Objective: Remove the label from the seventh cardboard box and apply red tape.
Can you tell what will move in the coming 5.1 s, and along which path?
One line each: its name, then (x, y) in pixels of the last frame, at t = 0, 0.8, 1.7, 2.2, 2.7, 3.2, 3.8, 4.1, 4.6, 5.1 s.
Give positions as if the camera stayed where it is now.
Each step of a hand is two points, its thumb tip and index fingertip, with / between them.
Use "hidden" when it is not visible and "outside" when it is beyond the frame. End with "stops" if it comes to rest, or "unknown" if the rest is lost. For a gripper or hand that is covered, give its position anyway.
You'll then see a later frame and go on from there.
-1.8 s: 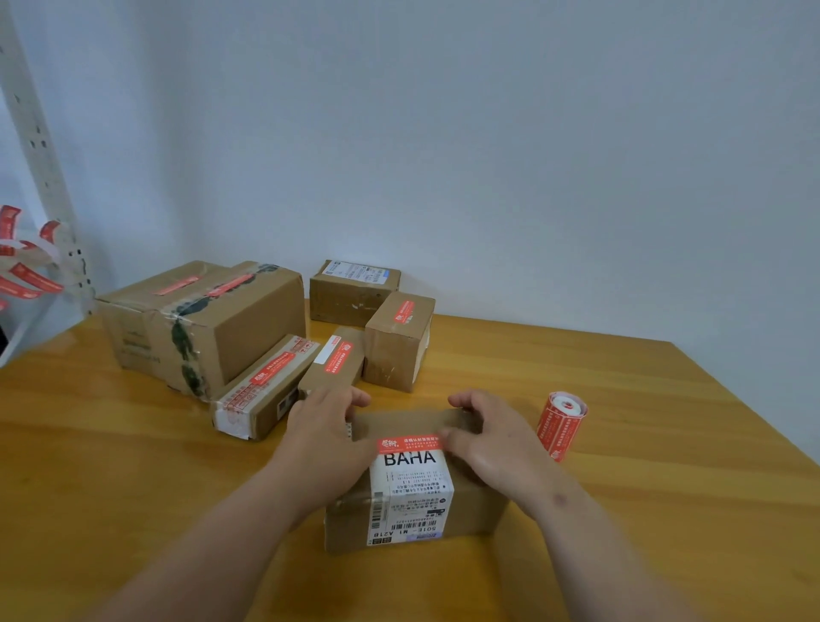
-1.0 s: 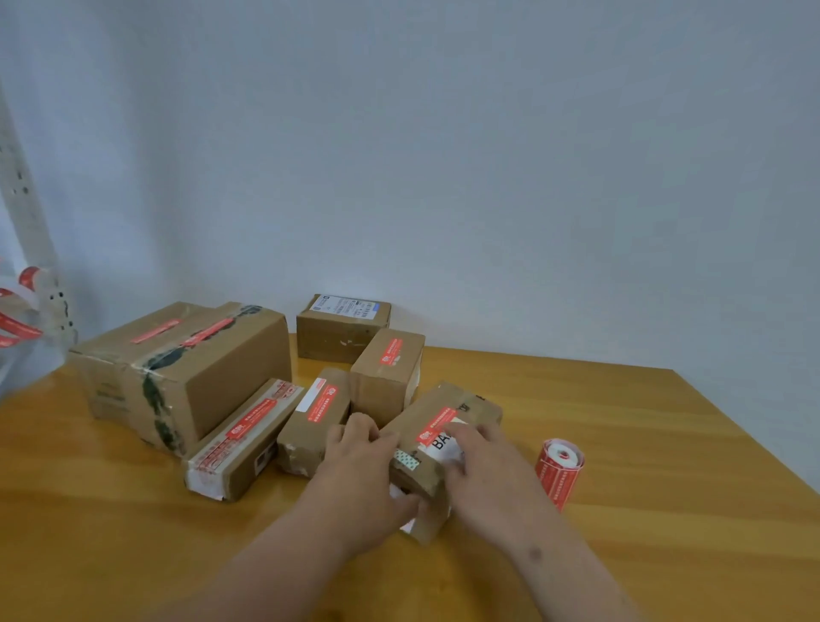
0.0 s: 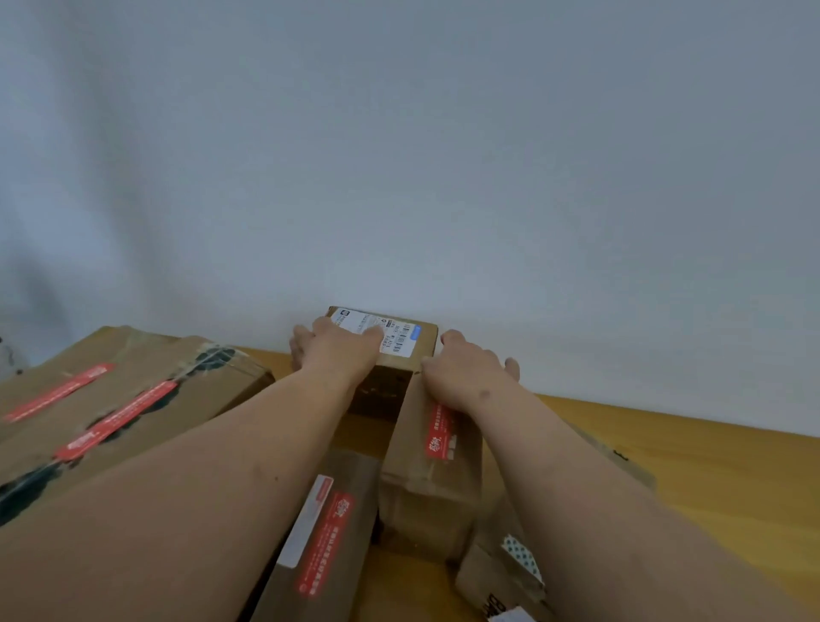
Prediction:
cardboard box with white and blue shipping label: (382, 355) (402, 280) hidden outside outside outside outside outside outside hidden
left hand: (382, 318)/(333, 327) (344, 280)/(326, 250) outside unknown
right hand: (437, 359)/(442, 347) (472, 319)/(470, 256) unknown

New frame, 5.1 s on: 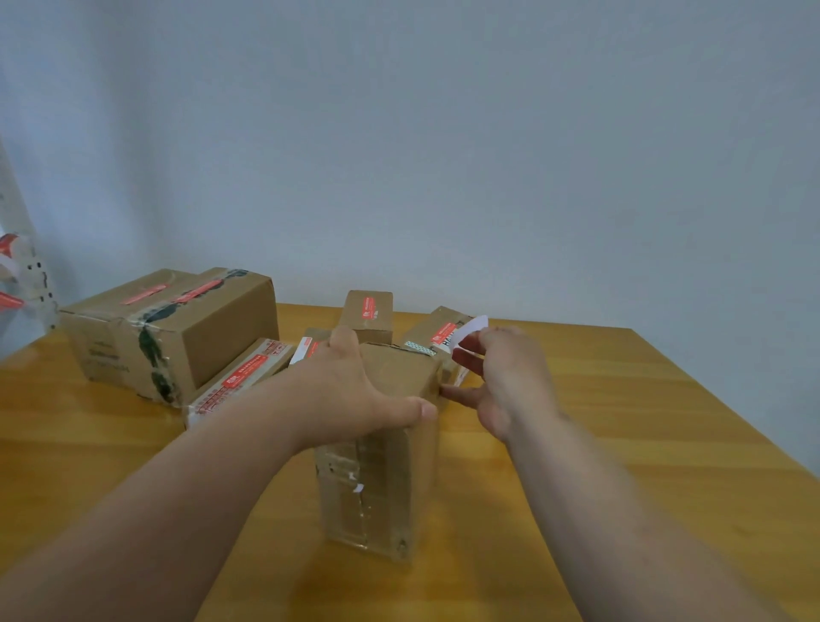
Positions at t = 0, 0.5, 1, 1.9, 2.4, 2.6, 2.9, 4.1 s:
cardboard box with white and blue shipping label: (378, 451) (401, 432) (394, 454) stops
red tape strip: (469, 331) (478, 331) (456, 346) (384, 360) (392, 404) (393, 411) stops
left hand: (432, 404)/(364, 348) (366, 454)/(330, 337) (345, 498)/(325, 367) (355, 354)/(364, 361) (356, 392)/(349, 419) (364, 395)/(355, 415) (370, 391)/(359, 406) (349, 396)/(354, 374)
right hand: (479, 342)/(469, 327) (490, 347)/(480, 334) (468, 349)/(459, 339) (409, 354)/(406, 356) (413, 387)/(404, 379) (418, 400)/(410, 384) (416, 394)/(408, 381) (424, 403)/(412, 375)

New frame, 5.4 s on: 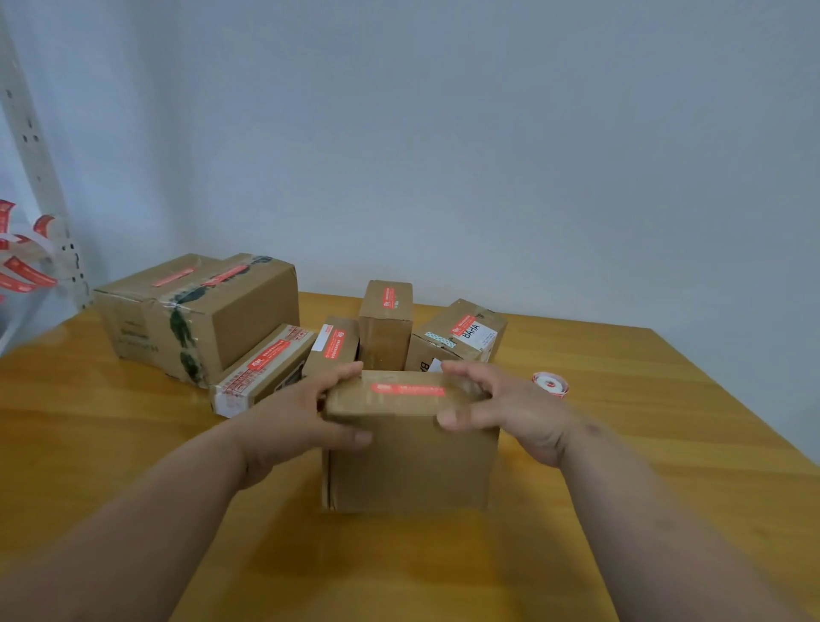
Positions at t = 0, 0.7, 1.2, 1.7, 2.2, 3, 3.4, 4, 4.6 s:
cardboard box with white and blue shipping label: (410, 441) (408, 395) (407, 412) (410, 402) (417, 402) (410, 399) (409, 400) (418, 400) (423, 401)
red tape strip: hidden (422, 312) (400, 348) (422, 348) (427, 348) (426, 347) (417, 341) (422, 321) (487, 280)
left hand: (384, 441)/(375, 360) (381, 414)/(369, 366) (438, 427)/(353, 299) (432, 417)/(376, 284) (438, 421)/(390, 282) (434, 419)/(386, 281) (432, 418)/(381, 282) (435, 422)/(384, 280) (414, 345)/(375, 324)
right hand: (440, 427)/(430, 365) (423, 376)/(445, 319) (416, 407)/(425, 346) (457, 360)/(450, 367) (461, 355)/(479, 374) (462, 362)/(468, 361) (454, 347)/(458, 355) (510, 323)/(480, 311) (509, 297)/(497, 301)

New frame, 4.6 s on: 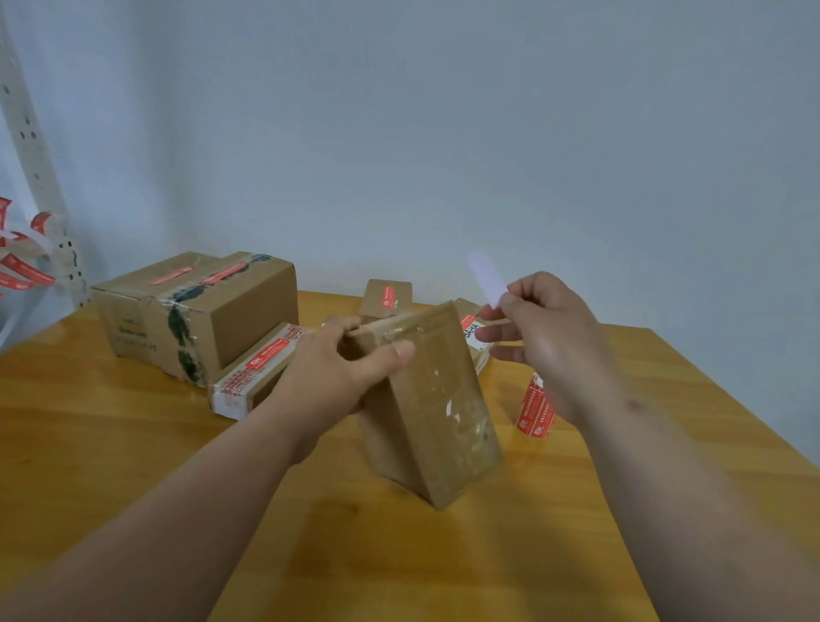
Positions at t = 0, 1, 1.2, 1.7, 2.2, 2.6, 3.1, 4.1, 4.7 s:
cardboard box with white and blue shipping label: (423, 401) (420, 433) (419, 442) stops
red tape strip: (488, 280) (467, 340) (467, 331) (405, 361) (408, 368) (417, 371) (420, 378) (420, 393) (419, 398)
left hand: (414, 345)/(375, 324) (374, 372)/(340, 403) (374, 340)/(360, 366) (394, 347)/(396, 341) (387, 351)/(390, 337) (395, 353)/(399, 340) (403, 361)/(412, 343) (394, 370)/(400, 324) (390, 377)/(400, 329)
right hand: (509, 296)/(498, 300) (474, 341)/(464, 352) (483, 335)/(477, 356) (464, 359)/(454, 360) (447, 368)/(440, 369) (459, 359)/(460, 351) (438, 364)/(450, 365) (439, 379)/(439, 369) (439, 384)/(437, 374)

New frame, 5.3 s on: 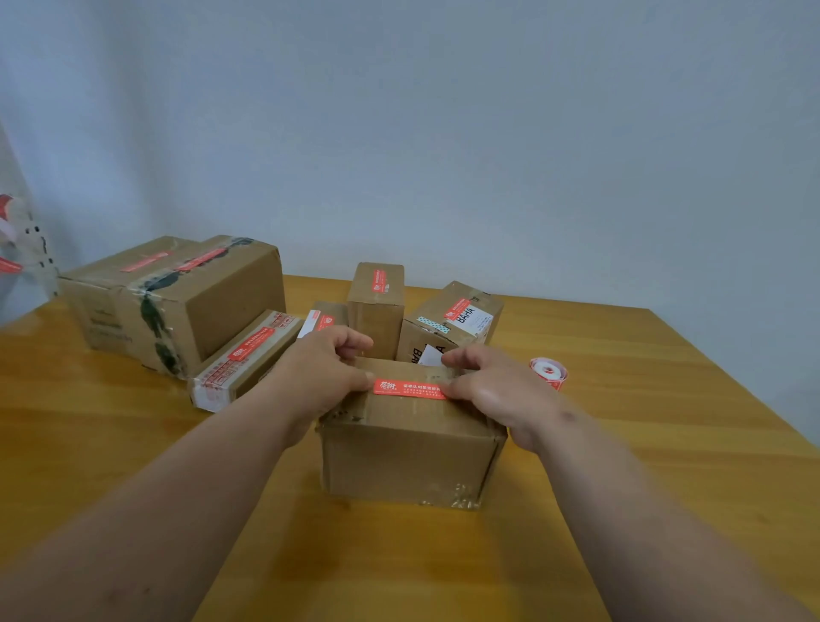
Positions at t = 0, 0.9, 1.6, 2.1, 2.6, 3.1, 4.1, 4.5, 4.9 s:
cardboard box with white and blue shipping label: (411, 436) (411, 435) (409, 436) (411, 436) (412, 435) (410, 435) (410, 428) (415, 395) (442, 385)
red tape strip: (410, 390) (412, 389) (408, 390) (412, 391) (412, 390) (412, 391) (414, 381) (420, 351) (451, 345)
left hand: (374, 374)/(375, 339) (380, 374)/(377, 342) (389, 378)/(375, 343) (382, 365)/(377, 343) (375, 372)/(378, 345) (375, 381)/(378, 344) (389, 429)/(393, 349) (388, 377)/(377, 336) (436, 360)/(419, 342)
right hand: (436, 384)/(434, 357) (435, 384)/(425, 365) (416, 389)/(424, 378) (437, 377)/(427, 370) (447, 398)/(427, 364) (452, 398)/(428, 361) (446, 446)/(444, 359) (408, 430)/(445, 350) (417, 404)/(449, 337)

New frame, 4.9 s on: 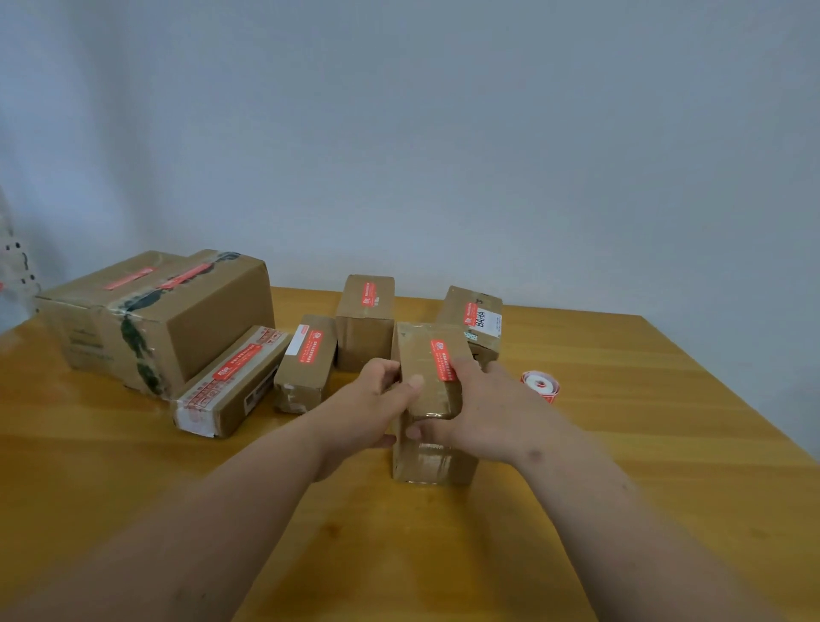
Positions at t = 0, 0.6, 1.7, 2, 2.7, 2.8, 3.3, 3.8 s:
cardboard box with white and blue shipping label: (433, 401) (416, 377) (415, 305) stops
red tape strip: (442, 360) (423, 339) (418, 277) stops
long narrow box with red-printed white tape: (232, 381) (232, 381) (232, 381) (239, 347) (263, 327) (265, 322) (259, 315) (259, 315)
small narrow box with white and red stickers: (305, 363) (305, 363) (305, 363) (305, 363) (301, 323) stops
wide cardboard box with red sticker: (94, 305) (94, 305) (94, 305) (94, 305) (94, 305) (94, 305) (94, 305) (110, 295)
left hand: (425, 379)/(408, 358) (404, 370)/(397, 335) (352, 365)/(346, 324) (260, 385)/(253, 335) (265, 378)/(262, 331) (264, 372)/(263, 328) (21, 348)/outside (82, 290)/(80, 319)
right hand: (406, 425)/(439, 353) (391, 378)/(423, 341) (388, 376)/(388, 359) (337, 394)/(337, 379) (292, 401)/(287, 363) (292, 396)/(287, 360) (221, 377)/(216, 371) (185, 364)/(224, 370)

